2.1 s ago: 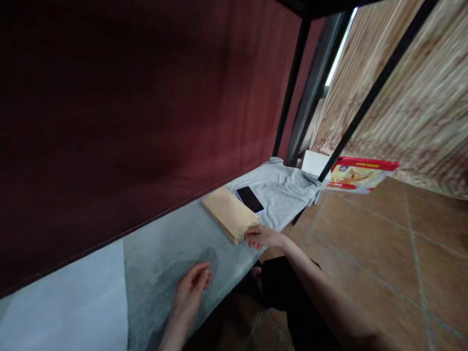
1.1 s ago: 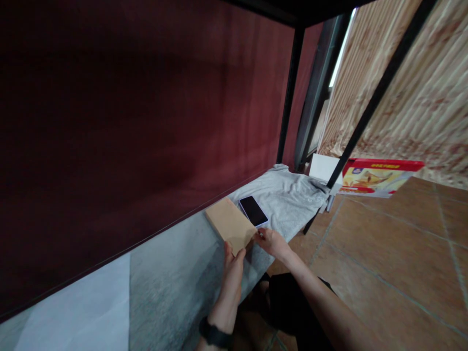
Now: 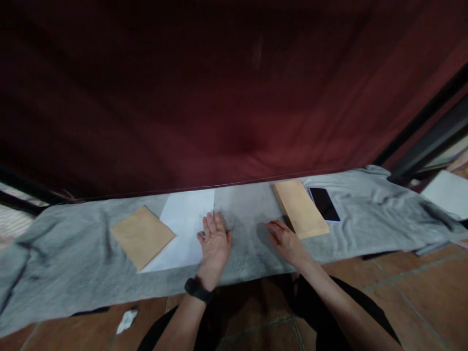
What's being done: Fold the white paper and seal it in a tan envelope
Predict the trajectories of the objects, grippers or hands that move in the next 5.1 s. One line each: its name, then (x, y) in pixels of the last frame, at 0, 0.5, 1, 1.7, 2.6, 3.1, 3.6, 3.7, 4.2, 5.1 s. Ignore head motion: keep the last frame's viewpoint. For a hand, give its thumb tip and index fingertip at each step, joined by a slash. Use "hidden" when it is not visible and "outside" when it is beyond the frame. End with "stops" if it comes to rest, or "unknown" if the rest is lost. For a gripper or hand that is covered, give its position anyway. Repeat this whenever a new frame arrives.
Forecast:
white sheet of paper: (183, 227) (182, 229) (229, 224) (235, 224) stops
left hand: (228, 234)/(219, 219) (208, 234)/(212, 227) (245, 232)/(245, 226) (210, 231)/(213, 214) (249, 237)/(239, 218) (244, 239)/(236, 221) (238, 238)/(234, 221) (237, 237)/(230, 221) (225, 227)/(216, 214) (225, 208)/(216, 199)
right hand: (271, 234)/(264, 228) (249, 236)/(243, 232) (253, 225)/(250, 222) (257, 220)/(255, 205) (251, 235)/(246, 220) (258, 232)/(257, 217) (245, 254)/(244, 233) (246, 253)/(246, 232) (254, 244)/(255, 226) (253, 238)/(255, 222)

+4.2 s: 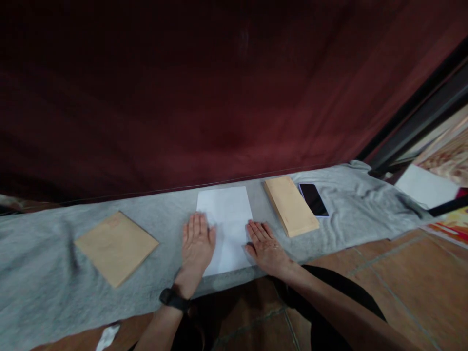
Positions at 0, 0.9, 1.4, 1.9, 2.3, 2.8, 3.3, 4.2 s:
left hand: (215, 230)/(205, 216) (215, 209)/(204, 200) (232, 260)/(230, 233) (211, 273)/(226, 247) (206, 262)/(212, 259) (199, 260)/(203, 257) (200, 247)/(202, 241) unknown
right hand: (247, 246)/(247, 227) (245, 240)/(247, 222) (238, 254)/(236, 232) (242, 277)/(234, 245) (250, 255)/(240, 249) (253, 247)/(247, 245) (253, 231)/(253, 238) (252, 220)/(256, 227)

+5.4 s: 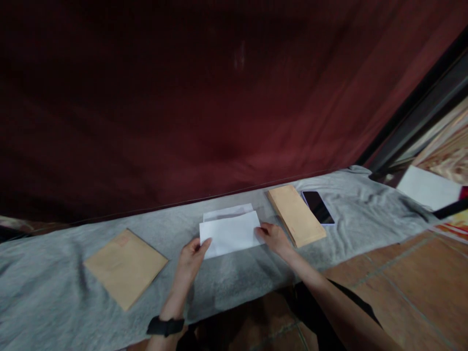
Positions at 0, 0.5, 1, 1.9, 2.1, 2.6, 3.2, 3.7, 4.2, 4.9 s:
left hand: (212, 241)/(211, 247) (208, 230)/(204, 238) (208, 227)/(203, 234) (208, 226)/(203, 234) (207, 225)/(201, 227) (235, 227)/(230, 217) (216, 233)/(206, 222) (212, 233)/(201, 224) (212, 234)/(201, 224) (236, 225)/(231, 213)
right hand: (257, 230)/(260, 237) (255, 222)/(257, 225) (254, 219)/(257, 219) (231, 234)/(232, 220) (232, 234)/(232, 220) (236, 234)/(233, 220) (247, 230)/(252, 215) (245, 229)/(247, 213) (223, 227)/(225, 215) (240, 220)/(243, 209)

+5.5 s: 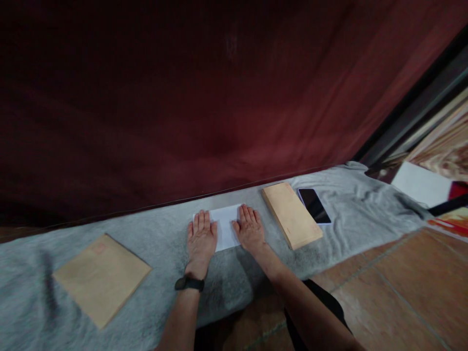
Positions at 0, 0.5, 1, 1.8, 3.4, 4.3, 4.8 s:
white sheet of paper: (222, 228) (222, 228) (222, 229) (222, 228) (222, 230) (221, 230) (223, 214)
left hand: (213, 226)/(206, 214) (222, 231)/(214, 216) (220, 239)/(217, 223) (201, 243)/(189, 230) (217, 224)/(216, 211) unknown
right hand: (234, 222)/(241, 208) (241, 221)/(247, 207) (222, 242)/(222, 226) (249, 232)/(251, 217) (221, 220)/(223, 211) (239, 225)/(244, 211) (230, 225)/(223, 213)

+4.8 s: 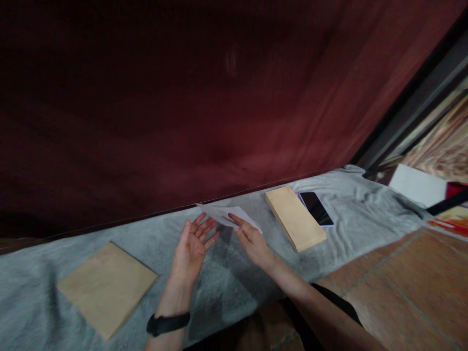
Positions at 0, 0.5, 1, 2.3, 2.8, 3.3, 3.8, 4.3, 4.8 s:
white sheet of paper: (228, 217) (229, 232) (232, 247) (231, 248) (231, 245) stops
left hand: (193, 221)/(205, 216) (215, 241)/(211, 231) (211, 251)/(207, 233) (241, 267)/(229, 246) (221, 270)/(212, 252) (236, 257)/(233, 237) (225, 248)/(225, 231) (218, 245)/(211, 229) (207, 250)/(199, 235)
right hand: (236, 228)/(228, 217) (256, 218)/(249, 214) (263, 231)/(258, 223) (241, 257)/(237, 240) (255, 251)/(255, 233) (241, 246)/(239, 231) (229, 240)/(227, 229) (235, 235)/(240, 220) (248, 233)/(253, 218)

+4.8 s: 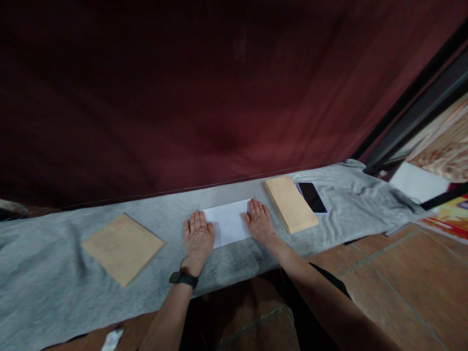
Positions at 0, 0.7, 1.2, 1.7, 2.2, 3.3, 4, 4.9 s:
left hand: (208, 225)/(201, 213) (230, 244)/(226, 227) (218, 245)/(211, 230) (234, 248)/(231, 229) (242, 255)/(237, 234) (230, 229)/(227, 215) (223, 219)/(218, 207) (213, 223)/(204, 212)
right hand: (245, 214)/(251, 203) (237, 232)/(238, 216) (245, 230)/(249, 213) (246, 232)/(246, 215) (238, 243)/(238, 225) (237, 222)/(237, 210) (231, 216)/(234, 205) (253, 211)/(254, 209)

